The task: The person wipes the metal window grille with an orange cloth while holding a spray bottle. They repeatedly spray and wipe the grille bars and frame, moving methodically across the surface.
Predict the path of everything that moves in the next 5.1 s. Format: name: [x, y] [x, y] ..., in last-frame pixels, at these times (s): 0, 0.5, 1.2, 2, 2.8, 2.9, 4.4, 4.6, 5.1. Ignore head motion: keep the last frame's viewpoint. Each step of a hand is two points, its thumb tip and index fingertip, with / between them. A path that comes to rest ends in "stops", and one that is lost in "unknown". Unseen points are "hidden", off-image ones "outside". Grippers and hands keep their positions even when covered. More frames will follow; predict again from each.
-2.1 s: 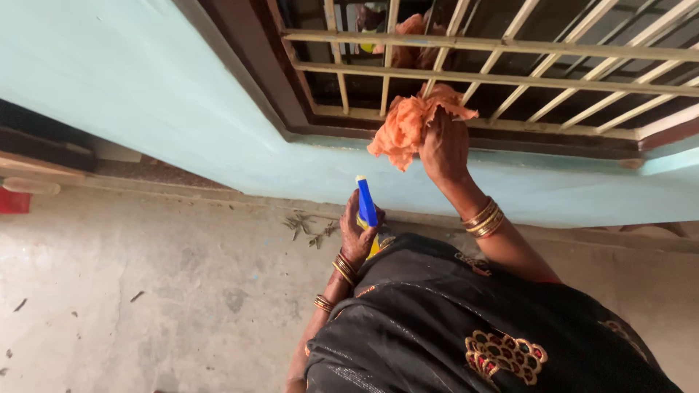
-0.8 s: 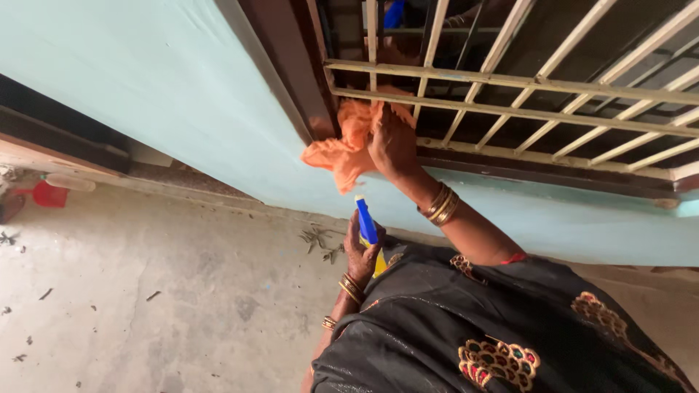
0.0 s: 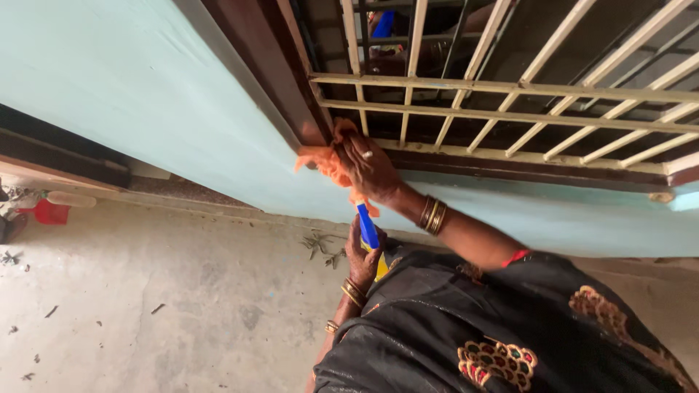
orange cloth: [331, 163] [415, 186] [484, 181] [506, 182] [485, 173] [466, 165] [645, 139] [615, 158] [599, 155]
yellow spray bottle with blue nozzle: [370, 239] [377, 239] [384, 238] [388, 235] [384, 240] [380, 241] [407, 237] [409, 238] [407, 231]
left hand: [383, 237]/[363, 212] [391, 237]/[373, 211] [399, 241]/[379, 209] [404, 235]/[385, 208] [398, 241]/[378, 212] [395, 249]/[375, 215] [424, 239]/[411, 208] [424, 240]/[413, 206] [423, 231]/[411, 200]
right hand: [343, 152]/[339, 138] [423, 183]/[429, 163] [474, 178]/[486, 159] [510, 173]/[511, 159] [492, 172]/[501, 159] [467, 167]/[470, 154] [625, 150]/[688, 132] [605, 147]/[657, 132] [612, 148]/[648, 133]

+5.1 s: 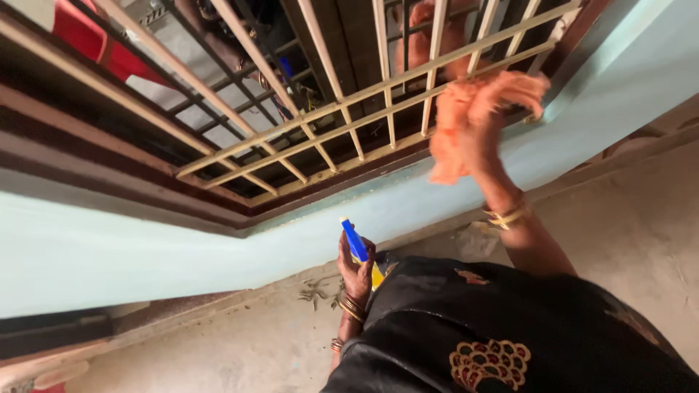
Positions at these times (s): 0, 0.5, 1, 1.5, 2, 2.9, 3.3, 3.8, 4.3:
orange cloth: [467, 115] [449, 127] [409, 141] [399, 150] [384, 167] [356, 174] [338, 182] [299, 196] [306, 207]
yellow spray bottle with blue nozzle: [359, 253] [360, 249] [358, 267] [354, 267] [335, 263] [321, 250] [327, 258] [328, 283] [304, 292]
left hand: [373, 246]/[350, 225] [375, 245]/[350, 224] [371, 261]/[346, 243] [367, 263]/[342, 245] [347, 258]/[321, 240] [332, 246]/[311, 221] [340, 252]/[316, 232] [342, 279]/[315, 258] [315, 281]/[289, 266]
right hand: [473, 104]/[490, 80] [454, 129]/[463, 106] [411, 123]/[426, 98] [393, 145]/[399, 123] [387, 152]/[384, 136] [349, 163]/[347, 147] [334, 171]/[333, 156] [308, 181]/[299, 168] [314, 199]/[306, 188]

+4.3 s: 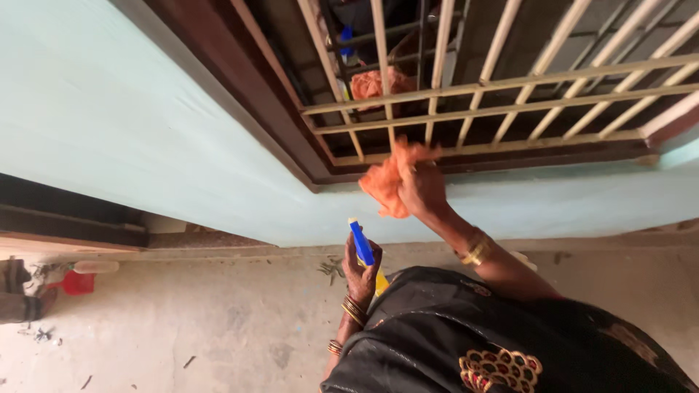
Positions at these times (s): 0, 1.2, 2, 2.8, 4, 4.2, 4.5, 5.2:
orange cloth: [390, 179] [360, 158] [521, 159] [381, 179] [583, 141] [527, 154] [628, 144] [543, 152]
yellow spray bottle with blue nozzle: [365, 255] [347, 232] [357, 234] [354, 236] [394, 215] [395, 208] [397, 197] [400, 191]
left hand: [378, 249]/[358, 228] [362, 227]/[344, 206] [371, 230]/[351, 206] [367, 230]/[347, 204] [409, 215]/[397, 187] [410, 209]/[400, 182] [411, 201]/[405, 172] [416, 195]/[411, 164]
right hand: [400, 174]/[396, 161] [358, 174]/[352, 151] [426, 174]/[428, 147] [381, 181]/[369, 173] [569, 130]/[605, 106] [523, 153]/[552, 134] [576, 134]/[607, 122] [559, 141]/[576, 128]

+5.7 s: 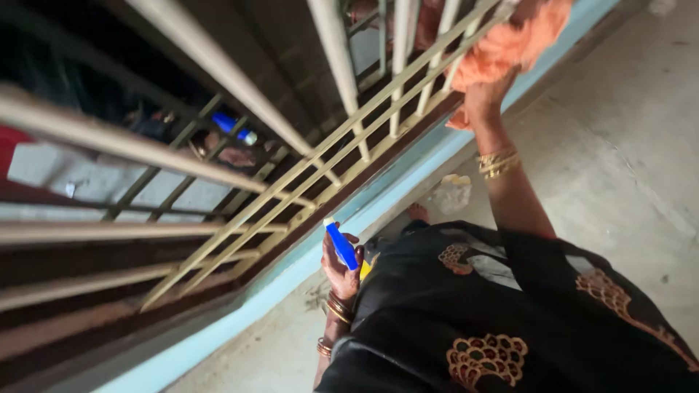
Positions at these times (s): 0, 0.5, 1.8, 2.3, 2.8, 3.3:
orange cloth: [505, 50] [415, 165] [403, 136] [369, 196] [333, 188] [326, 204]
yellow spray bottle with blue nozzle: [346, 253] [359, 257] [353, 271] [350, 278] [339, 298] [329, 303]
left hand: [361, 247]/[335, 222] [372, 249]/[345, 227] [367, 264]/[334, 246] [365, 272]/[329, 256] [354, 291]/[316, 278] [347, 297]/[309, 285]
right hand: [466, 52]/[488, 35] [405, 173]/[413, 160] [407, 143]/[401, 123] [370, 193]/[376, 174] [322, 189]/[320, 168] [329, 211]/[320, 186]

